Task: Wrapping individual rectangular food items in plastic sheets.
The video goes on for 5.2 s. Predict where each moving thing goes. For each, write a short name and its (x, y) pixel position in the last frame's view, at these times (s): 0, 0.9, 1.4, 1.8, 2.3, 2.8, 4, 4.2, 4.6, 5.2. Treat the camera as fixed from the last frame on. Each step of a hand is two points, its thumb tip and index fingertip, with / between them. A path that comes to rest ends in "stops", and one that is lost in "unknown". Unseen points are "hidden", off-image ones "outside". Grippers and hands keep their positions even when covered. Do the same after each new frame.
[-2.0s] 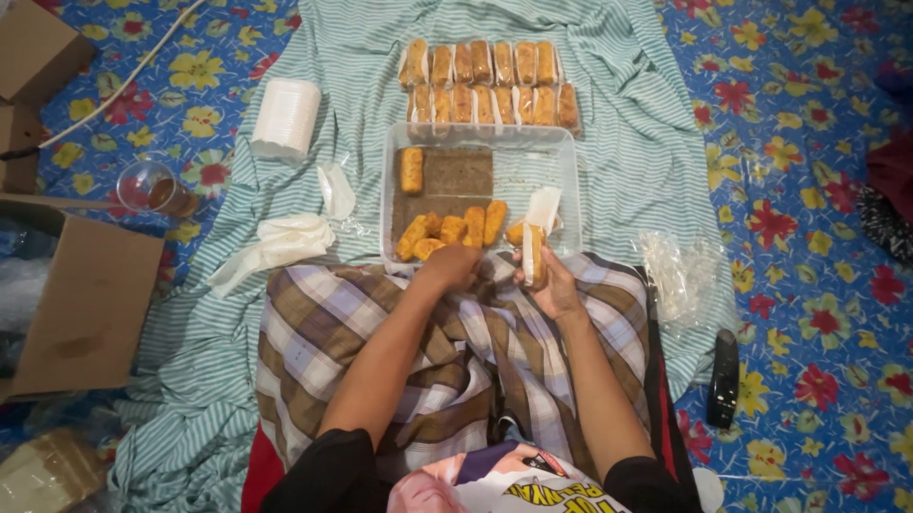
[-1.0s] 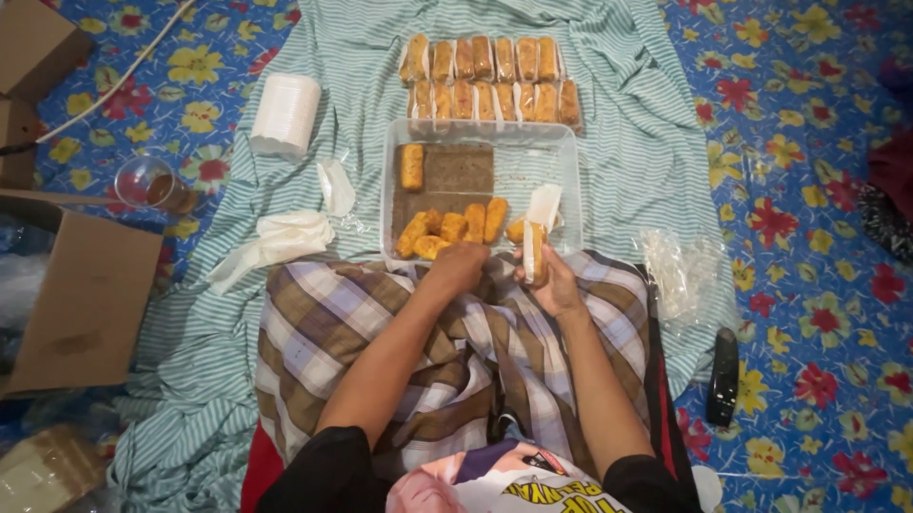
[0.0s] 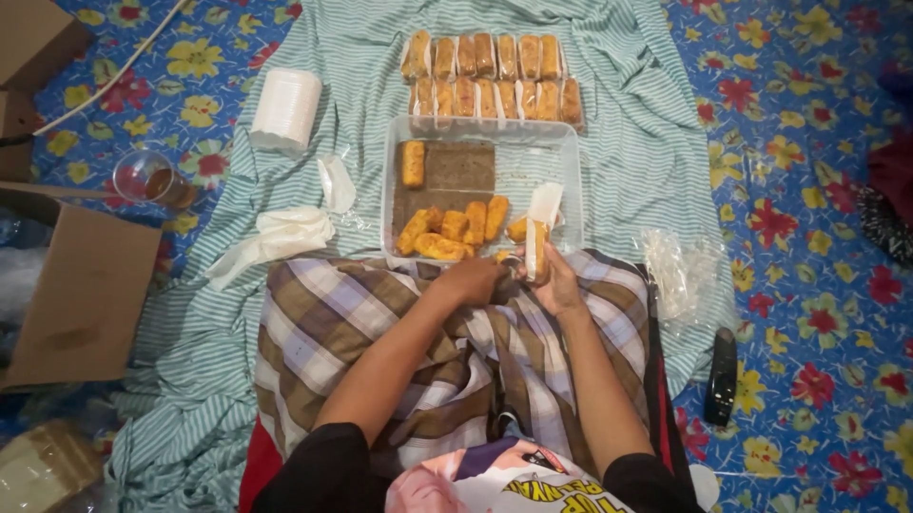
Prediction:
breaded snack in white liner and clear wrap: (536, 249) (534, 251) (536, 252) (529, 255) (525, 256) (525, 258) (478, 175) (470, 166) (462, 176) (456, 174)
left hand: (485, 289)/(503, 279) (487, 274)/(497, 270) (499, 256)/(502, 252) (509, 244)/(512, 222) (512, 242)/(516, 224) (510, 233)/(510, 230) (490, 203)/(478, 182) (473, 189)/(461, 171) (473, 183)/(476, 181) (374, 136)/(373, 129)
right hand: (551, 240)/(529, 239) (551, 240)/(528, 240) (551, 241)/(529, 242) (545, 244)/(526, 240) (535, 251)/(521, 244) (537, 244)/(520, 241) (494, 184)/(497, 181) (493, 180)/(496, 179) (466, 181)/(469, 178) (461, 179)/(469, 174)

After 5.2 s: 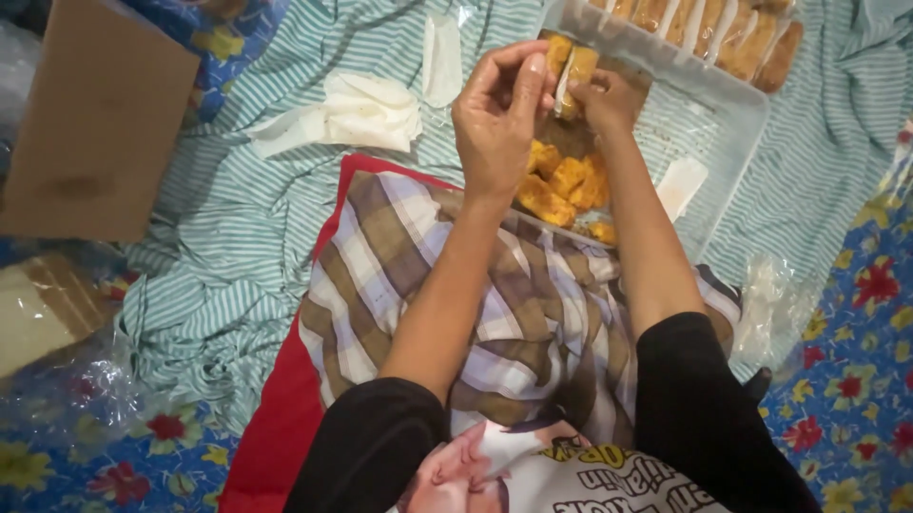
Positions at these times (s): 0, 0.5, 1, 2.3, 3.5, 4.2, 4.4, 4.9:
white oval paper liner: (441, 60) (441, 60) (441, 60) (441, 60) (441, 60) (443, 29) (530, 81) (674, 305)
clear plastic sleeve: (444, 90) (444, 90) (444, 90) (444, 90) (444, 90) (445, 48) (514, 94) (629, 299)
left hand: (543, 69)/(547, 54) (574, 71)/(566, 86) (614, 196)/(621, 136) (573, 210)/(645, 210) unknown
right hand: (575, 87)/(587, 78) (676, 72)/(647, 85) (653, 204)/(611, 153) (597, 249)/(629, 210) (716, 296)/(685, 266) (710, 303)/(683, 272) (704, 302)/(680, 272) (715, 293)/(688, 246)

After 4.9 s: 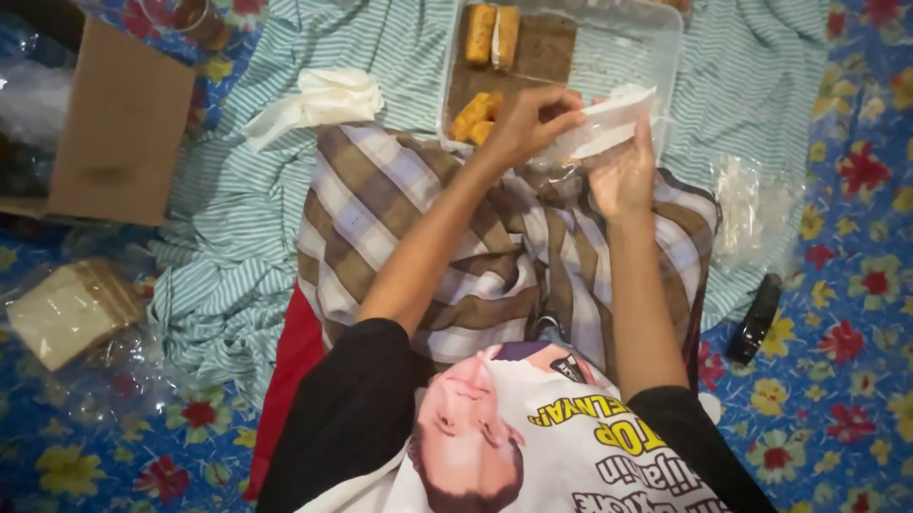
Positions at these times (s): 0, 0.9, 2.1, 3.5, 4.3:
white oval paper liner: (608, 123) (622, 128) (593, 144) (576, 121) (590, 175)
clear plastic sleeve: (578, 145) (602, 133) (573, 145) (733, 199) (732, 204)
left hand: (581, 118)/(580, 108) (575, 133)/(571, 112) (554, 128)/(549, 127) (531, 120)/(526, 98) (567, 174)/(565, 156)
right hand: (647, 120)/(617, 98) (673, 119)/(641, 102) (643, 147)/(641, 157) (726, 176)/(744, 173) (597, 162)/(593, 153)

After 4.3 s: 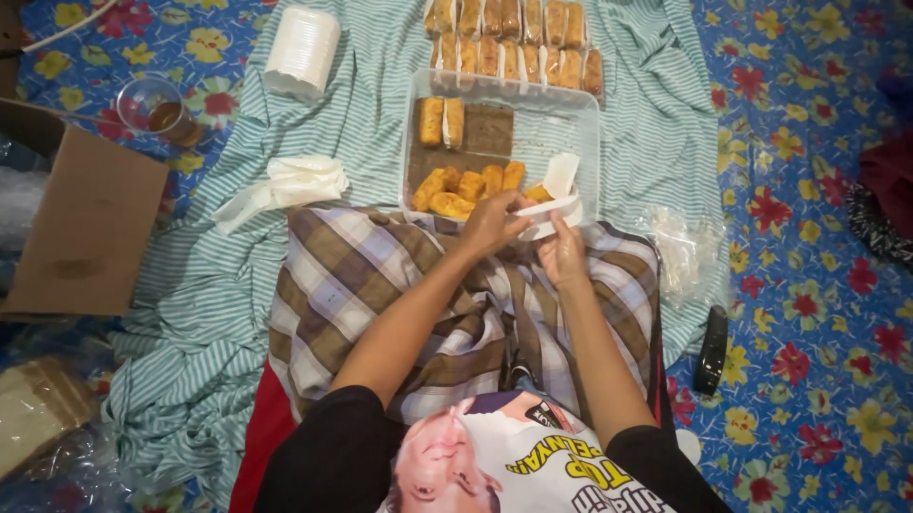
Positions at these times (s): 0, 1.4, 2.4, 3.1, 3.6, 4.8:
white oval paper liner: (548, 218) (569, 228) stops
left hand: (531, 223)/(526, 208) (515, 203)/(499, 183) (507, 199)/(498, 193) (503, 201)/(500, 185) (499, 201)/(496, 198) (502, 200)/(500, 195)
right hand: (557, 212)/(552, 204) (585, 209)/(575, 202) (578, 209)/(574, 206) stops

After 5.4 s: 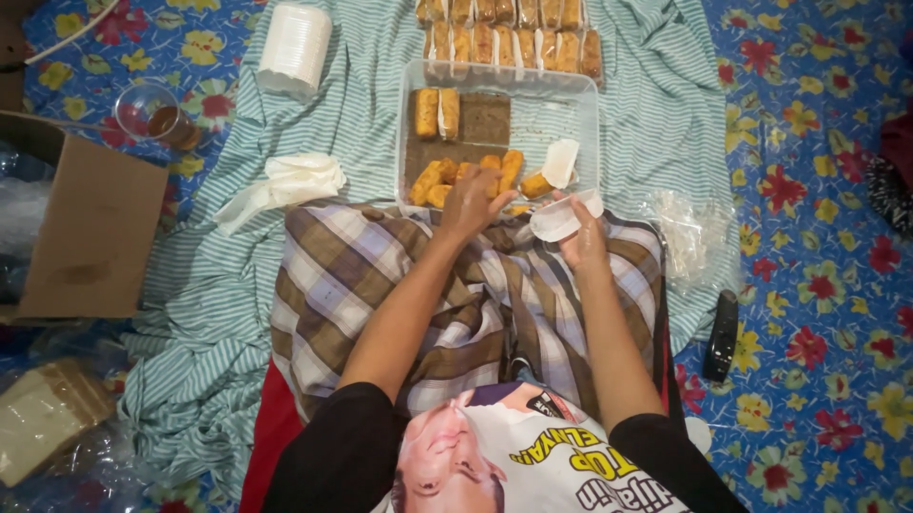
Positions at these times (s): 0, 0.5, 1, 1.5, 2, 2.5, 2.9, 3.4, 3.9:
white oval paper liner: (565, 215) (530, 205) (550, 193) (549, 196) (552, 194) (553, 194) (556, 203) stops
left hand: (515, 194)/(500, 181) (520, 196)/(514, 181) (476, 157)/(476, 155) (450, 189)/(450, 171) (459, 197)/(455, 176) (460, 205)/(454, 175) (456, 196)/(448, 184) (459, 202)/(450, 190) (458, 199)/(448, 197)
right hand: (574, 196)/(572, 192) (531, 187)/(537, 180) (556, 177)/(550, 169) (577, 178)/(558, 171) (598, 178)/(562, 165) (604, 181)/(567, 168) (611, 188)/(574, 172) stops

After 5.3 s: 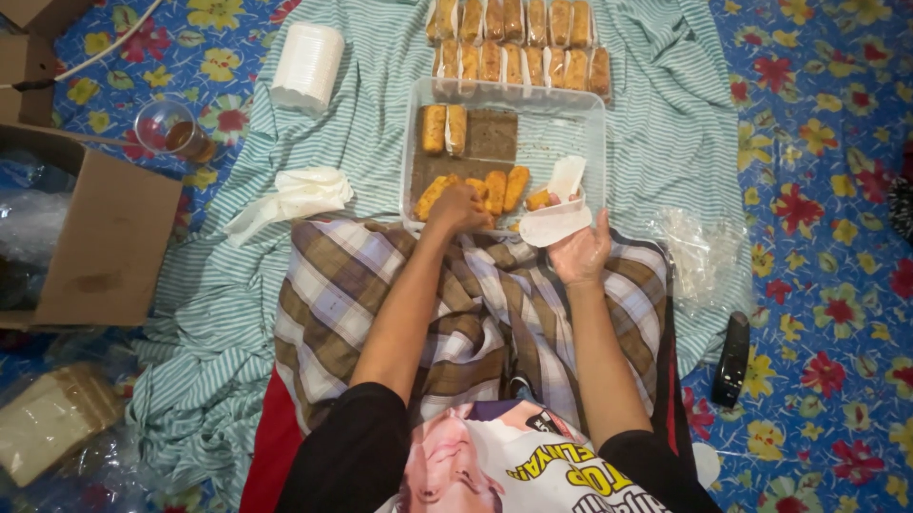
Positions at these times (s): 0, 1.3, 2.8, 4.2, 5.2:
golden breaded snack: (515, 225) (539, 201) (557, 203) (551, 216) (550, 215)
left hand: (488, 221)/(478, 209) (542, 203)/(531, 189) (543, 213)/(541, 193) (539, 239)/(537, 211) (544, 245)/(538, 204)
right hand: (610, 208)/(574, 191) (597, 195)/(553, 174) (610, 187)/(571, 179) (552, 237)/(559, 210) (552, 228)/(561, 209)

